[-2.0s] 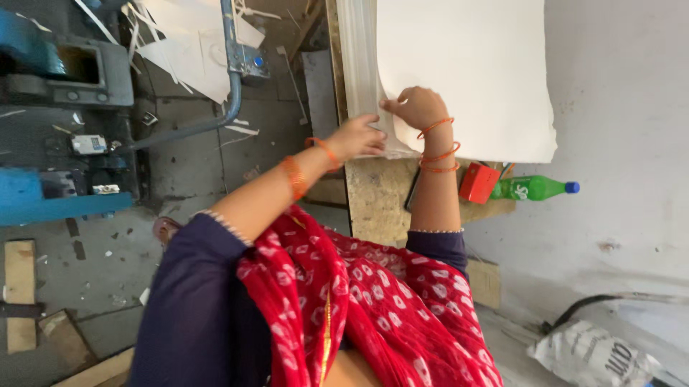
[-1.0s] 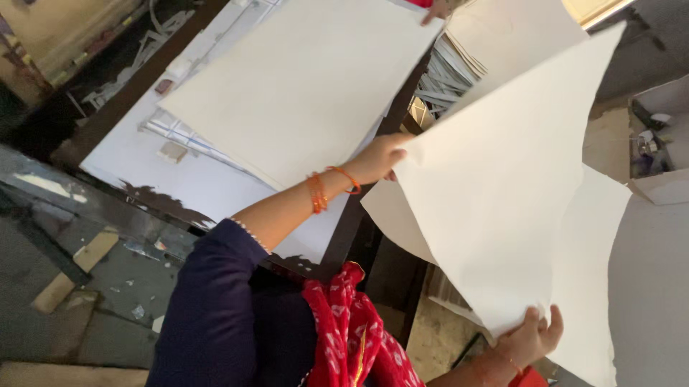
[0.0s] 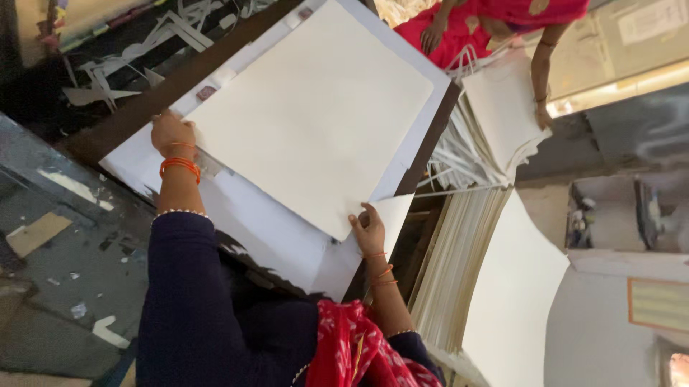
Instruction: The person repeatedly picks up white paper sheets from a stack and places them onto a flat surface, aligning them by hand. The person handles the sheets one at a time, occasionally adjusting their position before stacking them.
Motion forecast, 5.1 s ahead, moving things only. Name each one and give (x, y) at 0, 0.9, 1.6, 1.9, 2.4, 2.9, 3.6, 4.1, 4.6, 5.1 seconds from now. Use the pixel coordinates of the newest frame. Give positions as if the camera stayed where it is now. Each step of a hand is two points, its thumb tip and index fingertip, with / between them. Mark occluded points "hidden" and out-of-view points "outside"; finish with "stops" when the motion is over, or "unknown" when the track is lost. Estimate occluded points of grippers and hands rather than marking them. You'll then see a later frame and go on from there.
white paper sheet: (312, 118) hidden hidden hidden (355, 192) stops
white paper sheet: (394, 218) (323, 242) (481, 267) (499, 302) (485, 306) (491, 290) (500, 308) (501, 320) (503, 317) (501, 310)
left hand: (197, 116)/(173, 104) (282, 346)/(290, 336) (316, 326)/(329, 313) (367, 342)/(378, 329) (377, 357)/(385, 345) (381, 356)/(387, 343) (380, 358)/(385, 345) (400, 355)/(403, 340) (442, 340)/(441, 337) (420, 317)/(428, 313)
right hand: (349, 216)/(361, 205) (360, 272)/(372, 275) (522, 321)/(522, 322) (506, 386)/(508, 379) outside (453, 342)/(467, 342) (445, 314)/(460, 317) (444, 318)/(453, 316) (443, 315)/(451, 317) (483, 370)/(489, 370)

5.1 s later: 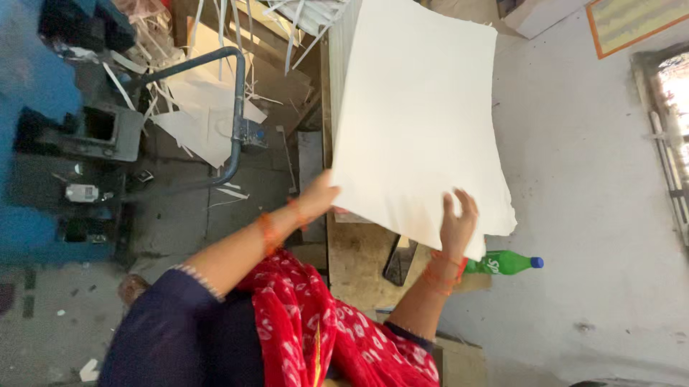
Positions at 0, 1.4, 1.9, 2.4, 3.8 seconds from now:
white paper sheet: (415, 124) (84, 55) outside stops
white paper sheet: hidden (398, 92) (425, 99) (430, 140) (374, 142)
left hand: (339, 189)/(349, 178) outside unknown
right hand: (441, 199)/(451, 194) (182, 121)/(194, 118) (376, 153)/(400, 152) (375, 173)/(387, 170) (434, 242)/(434, 236)

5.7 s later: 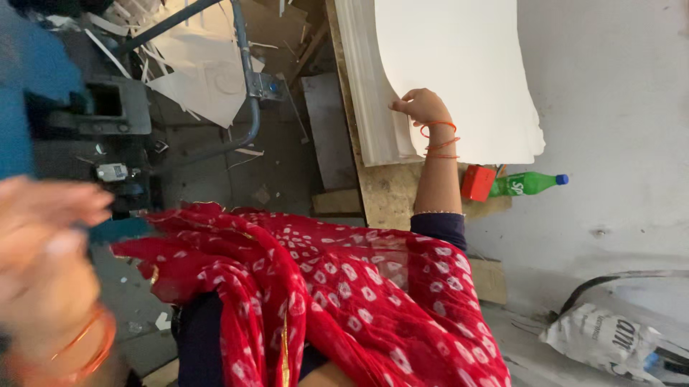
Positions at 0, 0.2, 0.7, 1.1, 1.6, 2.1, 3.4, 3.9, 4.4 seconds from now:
white paper sheet: (458, 65) (454, 73) (426, 41) (376, 69) outside (32, 6) hidden hidden hidden
white paper sheet: hidden hidden outside outside outside outside (462, 65) (485, 75) (497, 71)
left hand: (133, 209)/(105, 171) (305, 165)/(310, 150) (349, 129)/(353, 113) (254, 114)/(260, 96) outside outside unknown
right hand: (390, 105)/(404, 104) (386, 106)/(398, 107) (443, 117)/(446, 113) (435, 161)/(436, 155) (323, 69)/(322, 58) (197, 63)/(200, 44) (402, 112)/(416, 107) (389, 118)/(407, 114) (391, 113)/(403, 114)

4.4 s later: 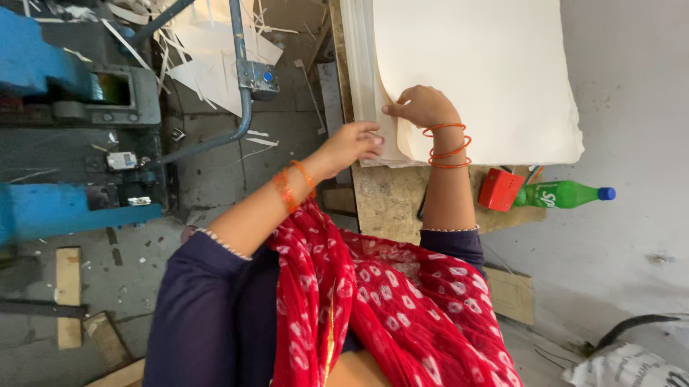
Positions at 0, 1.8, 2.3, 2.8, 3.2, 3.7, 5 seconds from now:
white paper sheet: (474, 70) outside outside stops
left hand: (381, 139)/(382, 128) outside outside (274, 76)/(277, 52) (388, 83)/(390, 85) (389, 91)/(398, 69) outside
right hand: (383, 112)/(401, 112) (237, 26)/(246, 8) unknown

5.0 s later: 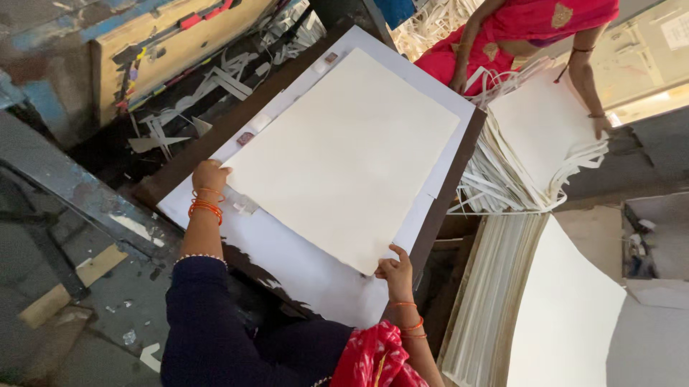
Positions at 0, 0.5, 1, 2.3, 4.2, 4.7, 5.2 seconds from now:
white paper sheet: (344, 161) (323, 146) (323, 146) (323, 146) hidden hidden hidden
white paper sheet: (565, 312) (573, 338) (565, 355) (572, 349) hidden hidden hidden
white paper sheet: hidden hidden hidden hidden (557, 342) (543, 364) (540, 359)
left hand: (238, 161)/(224, 161) (182, 154)/(147, 126) (374, 300)/(379, 270) (473, 359)/(480, 348) unknown
right hand: (381, 257)/(388, 244) (484, 297)/(494, 296) (483, 355)/(491, 354) outside (476, 344)/(488, 348) (475, 346)/(480, 348) (472, 342)/(477, 345)

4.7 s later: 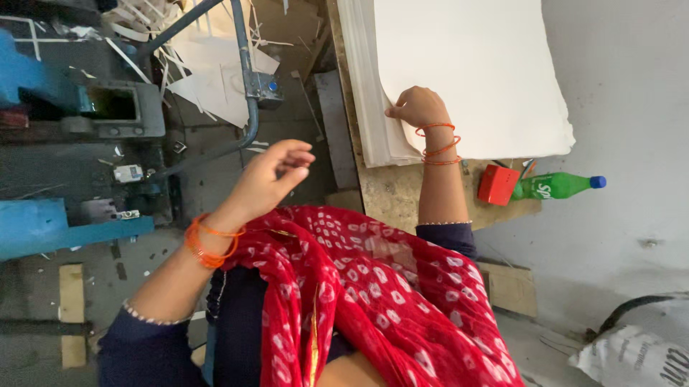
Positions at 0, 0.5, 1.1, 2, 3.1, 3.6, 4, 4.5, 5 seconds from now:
white paper sheet: (468, 70) (460, 67) (377, 65) (77, 15) hidden hidden hidden (36, 55) (36, 55)
white paper sheet: hidden hidden (526, 53) (526, 53) (470, 53) (470, 69) (468, 61) (467, 36) (352, 53)
left hand: (291, 176)/(295, 156) (388, 140)/(381, 125) (269, 120)/(278, 112) outside unknown
right hand: (388, 114)/(399, 111) (381, 113)/(394, 110) (461, 183)/(463, 175) (193, 77)/(192, 65) (397, 104)/(410, 100) (394, 106)/(406, 104) (384, 110)/(403, 106) (388, 101)/(402, 102) (425, 164)/(430, 158)

